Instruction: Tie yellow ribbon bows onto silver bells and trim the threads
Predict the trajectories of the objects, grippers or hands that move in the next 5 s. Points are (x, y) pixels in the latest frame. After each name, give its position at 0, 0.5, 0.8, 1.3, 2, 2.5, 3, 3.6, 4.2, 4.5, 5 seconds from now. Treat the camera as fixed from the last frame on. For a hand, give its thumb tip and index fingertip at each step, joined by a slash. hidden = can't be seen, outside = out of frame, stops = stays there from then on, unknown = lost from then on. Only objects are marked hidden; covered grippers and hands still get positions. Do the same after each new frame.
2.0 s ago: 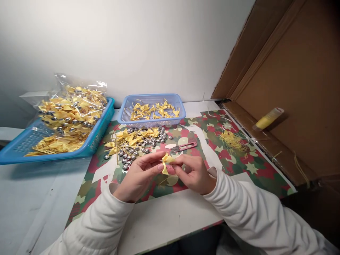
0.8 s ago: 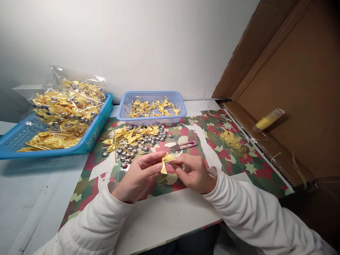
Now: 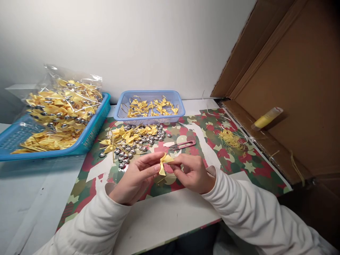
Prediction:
needle with yellow thread: hidden hidden hidden hidden hidden hidden hidden hidden hidden (175, 163) (188, 154)
left hand: (163, 166)/(163, 155) (163, 167)/(163, 155) (163, 166)/(163, 155) (163, 168)/(163, 155) (163, 167)/(163, 155) (163, 168)/(163, 155) (165, 168)/(164, 156) (167, 170)/(167, 159) (170, 171)/(169, 160) (170, 168)/(168, 157) (171, 167)/(171, 157)

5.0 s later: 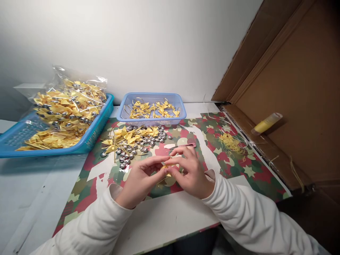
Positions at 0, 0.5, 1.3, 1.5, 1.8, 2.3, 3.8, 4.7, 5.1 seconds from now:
yellow ribbon bow: (167, 167) (170, 171) (166, 159) (166, 159) (166, 159) (166, 159) (170, 167) (171, 160) (172, 161)
small silver bell: hidden hidden hidden hidden (162, 155) (165, 158) hidden (181, 167) (177, 174)
needle with yellow thread: (189, 156) (205, 145) (172, 160) (171, 161) hidden hidden hidden hidden hidden
left hand: (172, 169)/(172, 158) (166, 173)/(175, 168) (149, 151)/(148, 151) (151, 147)/(152, 148) (163, 154)/(162, 158) (164, 155)/(157, 168) (167, 161)/(166, 156) (169, 161)/(166, 169) (168, 164)/(166, 170)
right hand: (171, 165)/(167, 166) (206, 143)/(203, 148) (172, 159)/(172, 160) (170, 160)/(172, 164) (170, 163)/(171, 167) (169, 164)/(170, 169) (172, 163)/(170, 166) (176, 154)/(175, 163) (175, 163)/(184, 174)

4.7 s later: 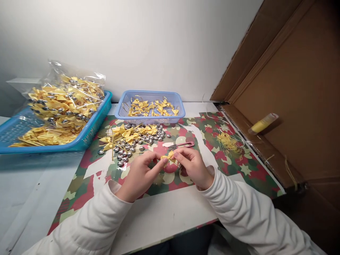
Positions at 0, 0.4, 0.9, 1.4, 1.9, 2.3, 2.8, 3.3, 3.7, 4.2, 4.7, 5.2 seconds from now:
yellow ribbon bow: (169, 158) (169, 159) (169, 160) (170, 160) (169, 160) (170, 160) (172, 163) (167, 161) (170, 163) (171, 166) (174, 166) (166, 160)
small silver bell: (179, 165) (175, 171) (174, 171) (174, 172) (174, 172) (173, 173) (174, 173) (173, 172) (173, 172) (173, 171) (171, 167) (169, 163)
needle with yellow thread: hidden hidden hidden hidden hidden (164, 159) hidden hidden hidden hidden (197, 143) hidden
left hand: (166, 159)/(164, 167) (166, 162)/(164, 168) (165, 162)/(163, 168) (166, 163)/(165, 170) (166, 163)/(164, 169) (167, 164)/(166, 169) (167, 168)/(169, 172) (162, 164)/(162, 168) (166, 166)/(166, 169) (169, 166)/(166, 172) (168, 167)/(165, 175) (169, 161)/(162, 173)
right hand: (174, 152)/(173, 161) (173, 161)/(182, 171) (172, 164)/(180, 172) (171, 164)/(180, 172) (171, 164)/(181, 173) (171, 164)/(180, 172) (170, 164)/(178, 172) (166, 176)/(176, 167) (167, 167)/(172, 161) (166, 161)/(169, 164) (203, 129)/(204, 132) (169, 167)/(170, 162)

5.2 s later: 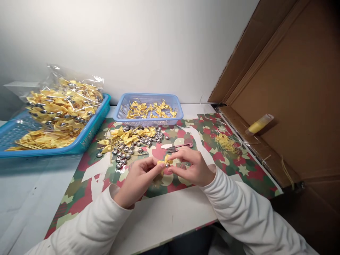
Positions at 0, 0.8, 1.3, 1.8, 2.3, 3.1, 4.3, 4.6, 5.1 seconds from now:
yellow ribbon bow: (165, 161) (165, 159) (165, 159) (163, 159) (184, 169) (174, 177) (173, 175) (173, 175) (168, 179)
small silver bell: (168, 165) (168, 163) (169, 162) (167, 162) (184, 176) (179, 178) (173, 179) stops
needle with yellow thread: hidden hidden hidden hidden (196, 147) (170, 161) (171, 144) (174, 145) (170, 143)
left hand: (168, 163)/(161, 175) (164, 163)/(162, 170) (165, 164)/(164, 170) (165, 163)/(163, 171) (168, 173)/(169, 179) (172, 175)/(174, 178) (172, 172)/(173, 175) (171, 171)/(170, 173) (143, 154)/(144, 152)
right hand: (168, 169)/(169, 164) (168, 164)/(172, 170) (170, 159)/(168, 170) (166, 167)/(169, 164) (206, 131)/(205, 133) (174, 152)/(165, 154) (169, 130)/(166, 131) (169, 135)/(170, 132) (171, 136)/(171, 135)

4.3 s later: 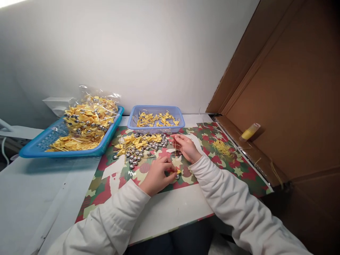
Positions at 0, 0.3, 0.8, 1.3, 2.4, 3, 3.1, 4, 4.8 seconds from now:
needle with yellow thread: (175, 147) (177, 149) (174, 147) (173, 146) (164, 149) (162, 153) (162, 153) (165, 153) (165, 158)
left hand: (176, 172)/(177, 175) (175, 171)/(174, 173) (151, 156)/(152, 155) (150, 154)/(148, 157) (157, 157)/(156, 159) (158, 153)/(158, 153) (159, 154)/(159, 153) (166, 156)/(163, 153) (161, 157)/(161, 155)
right hand: (174, 135)/(171, 136) (173, 140)/(174, 137) (175, 141)/(174, 140) (176, 142)/(173, 143) (173, 144)/(172, 146) (167, 151)/(164, 152) (166, 152)/(163, 153) (165, 152)/(162, 152) (165, 153)/(166, 160)

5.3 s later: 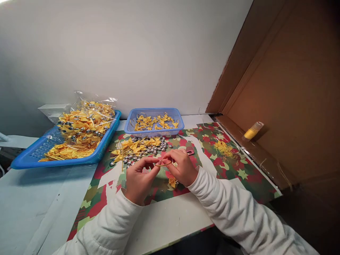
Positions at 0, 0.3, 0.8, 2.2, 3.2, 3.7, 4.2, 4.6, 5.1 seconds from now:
left hand: (159, 162)/(158, 162) (158, 161)/(158, 161) (162, 161)/(163, 159) (160, 162)/(161, 161) (159, 158)/(159, 158) (162, 160)/(162, 160) (164, 162)/(164, 161) (162, 161)/(163, 162) (164, 164)/(165, 159)

